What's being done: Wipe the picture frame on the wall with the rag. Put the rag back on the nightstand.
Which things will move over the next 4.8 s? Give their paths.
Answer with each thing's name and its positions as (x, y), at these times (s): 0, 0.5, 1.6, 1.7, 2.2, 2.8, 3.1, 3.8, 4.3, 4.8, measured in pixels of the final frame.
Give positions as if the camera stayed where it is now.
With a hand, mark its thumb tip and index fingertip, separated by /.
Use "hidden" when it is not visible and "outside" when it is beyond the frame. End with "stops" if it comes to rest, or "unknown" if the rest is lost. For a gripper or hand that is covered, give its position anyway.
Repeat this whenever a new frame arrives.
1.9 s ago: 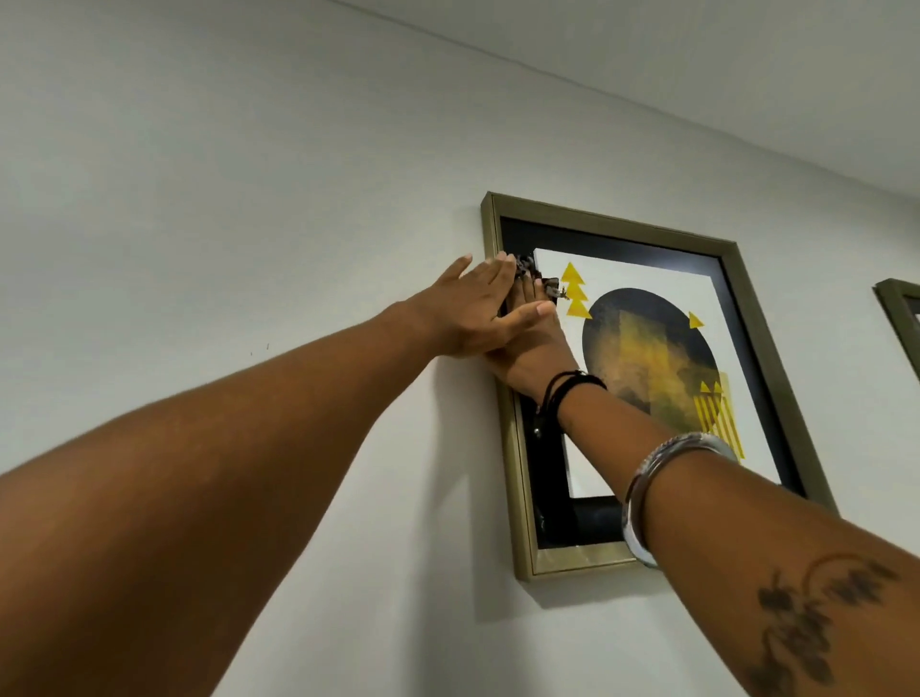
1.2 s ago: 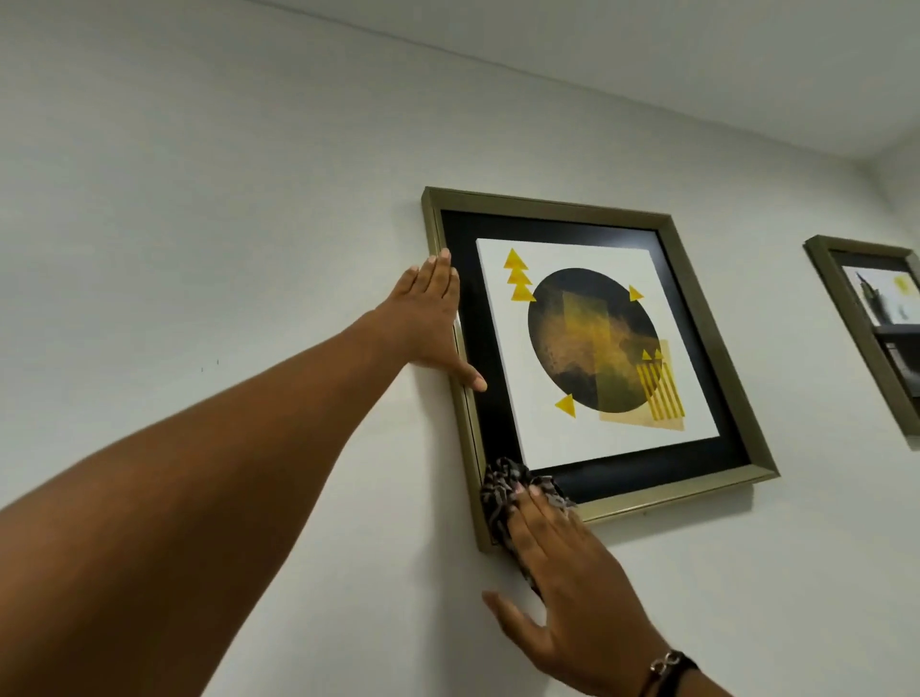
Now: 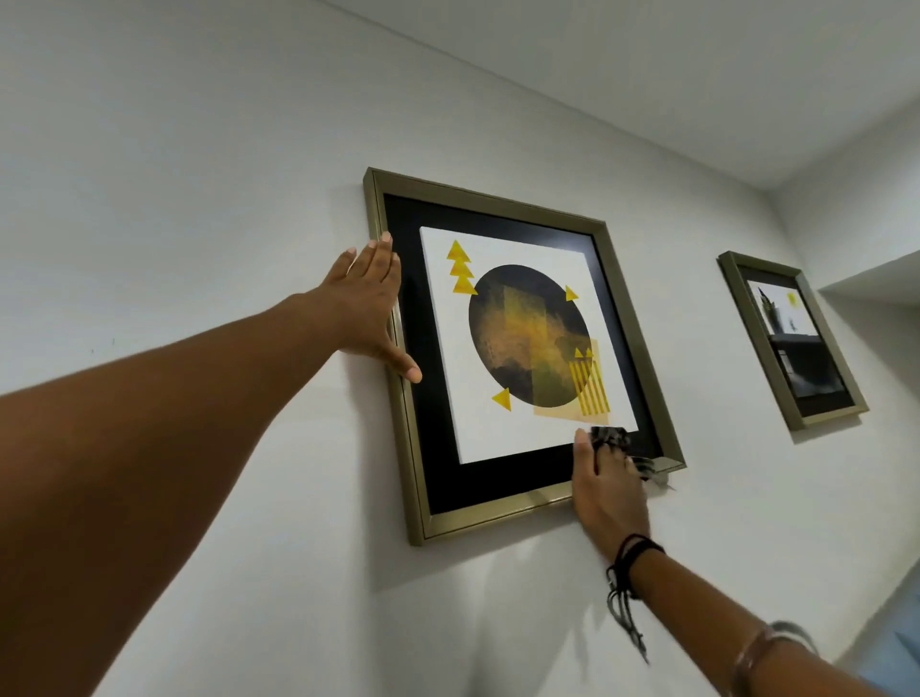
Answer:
black and white checkered rag: (617, 447) (451, 486) (405, 200) (406, 203) (431, 397) (549, 471) (633, 439) (595, 503) outside hidden
left hand: (421, 378)/(395, 250) (419, 374)/(391, 253) (434, 276)/(386, 235) (436, 272)/(387, 234) (458, 320)/(396, 244) (426, 393)/(394, 252) (425, 390)/(394, 252) (418, 418)/(389, 285) unknown
right hand: (583, 433)/(591, 450) (373, 520)/(421, 466) (376, 259)/(391, 205) (379, 264)/(394, 210) (377, 491)/(421, 387) (531, 524)/(544, 468) (603, 454)/(619, 457) (593, 488)/(573, 471) outside unknown

